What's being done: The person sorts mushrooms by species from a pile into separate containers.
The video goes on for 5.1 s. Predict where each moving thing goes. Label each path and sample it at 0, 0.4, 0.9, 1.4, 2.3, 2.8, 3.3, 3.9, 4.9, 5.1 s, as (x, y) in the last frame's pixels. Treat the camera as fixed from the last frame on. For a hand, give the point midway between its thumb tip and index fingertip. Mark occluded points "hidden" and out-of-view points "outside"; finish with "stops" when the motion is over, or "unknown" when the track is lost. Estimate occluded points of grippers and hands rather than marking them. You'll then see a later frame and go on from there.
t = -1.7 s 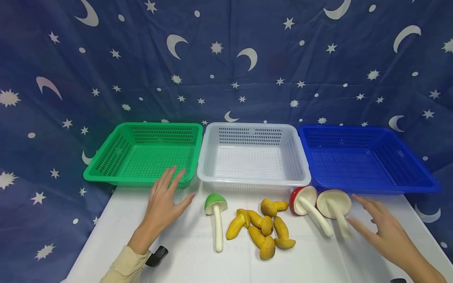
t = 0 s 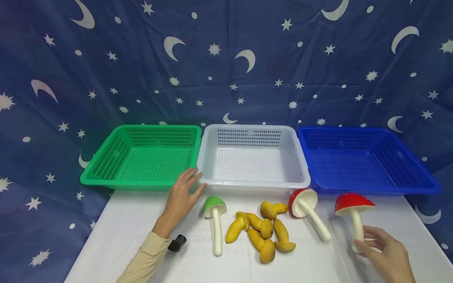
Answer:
red-capped mushroom with white stem: (355, 214) (366, 206) (368, 188) (363, 170) (346, 151) (336, 150) (328, 151) (321, 153) stops
right hand: (356, 234) (367, 225) (370, 207) (366, 189) (348, 166) (337, 163) (330, 164) (322, 164) (326, 169) (328, 167)

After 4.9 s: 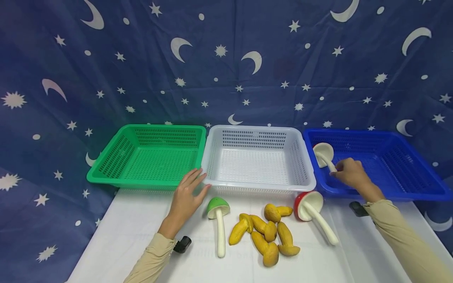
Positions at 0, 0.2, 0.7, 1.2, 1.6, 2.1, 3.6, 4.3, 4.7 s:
red-capped mushroom with white stem: (314, 212) (314, 212) (314, 212) (314, 212) (314, 212) (314, 212) (315, 213) (324, 213) (329, 206)
right hand: (332, 172) (335, 170) (336, 172) (338, 182) (336, 193) (331, 204) (321, 226) (331, 226) (337, 222)

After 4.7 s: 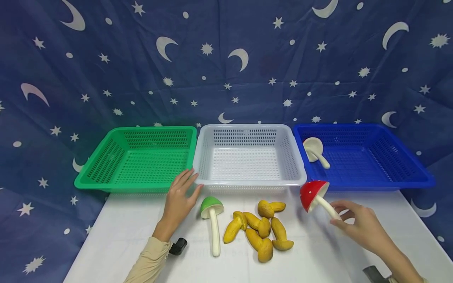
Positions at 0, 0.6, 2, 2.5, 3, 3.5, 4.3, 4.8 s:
red-capped mushroom with white stem: (320, 200) (327, 188) (337, 158) (339, 152) (340, 151) (341, 153) (337, 158) (332, 160)
right hand: (328, 214) (336, 204) (344, 171) (346, 164) (344, 162) (344, 163) (340, 165) (336, 167)

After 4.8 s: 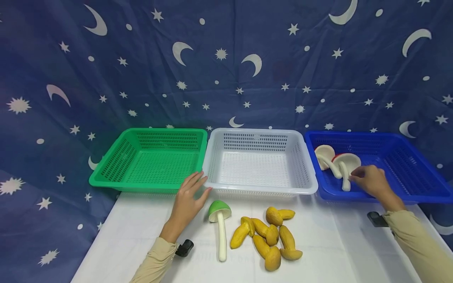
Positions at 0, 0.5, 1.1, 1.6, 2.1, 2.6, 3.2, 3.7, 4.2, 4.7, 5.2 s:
small yellow mushroom: (279, 215) (279, 215) (279, 215) (279, 215) (279, 215) (279, 215) (279, 215) (279, 215) (281, 210) (283, 199) (285, 187)
right hand: (349, 176) (339, 172) (315, 175) (306, 185) (296, 202) (286, 213) (282, 214) (282, 215) (284, 212) (287, 202) (289, 189)

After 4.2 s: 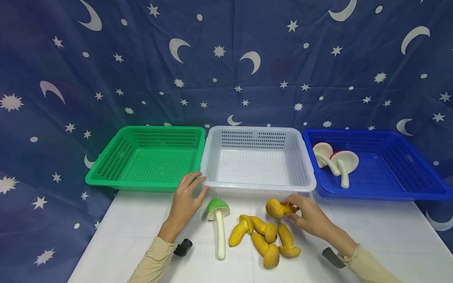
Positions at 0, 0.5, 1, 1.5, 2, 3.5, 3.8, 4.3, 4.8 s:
small yellow mushroom: (280, 208) (282, 198) (283, 186) (282, 176) (279, 172) (270, 175) (270, 177) stops
right hand: (283, 210) (286, 200) (287, 187) (286, 178) (282, 174) (274, 177) (274, 178) (276, 174) (280, 174)

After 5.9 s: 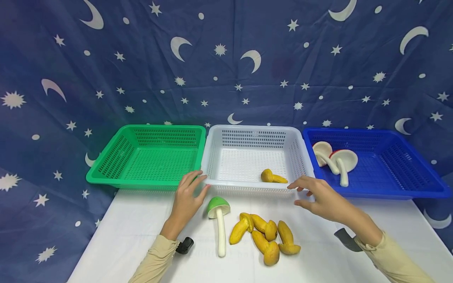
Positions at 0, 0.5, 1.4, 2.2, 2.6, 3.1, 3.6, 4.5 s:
small yellow mushroom: (287, 238) (287, 238) (287, 238) (290, 233) (293, 221) (296, 207) (296, 192) (294, 171)
right hand: (290, 197) (289, 211) (282, 234) (281, 235) (284, 225) (288, 212) (288, 197) (286, 175)

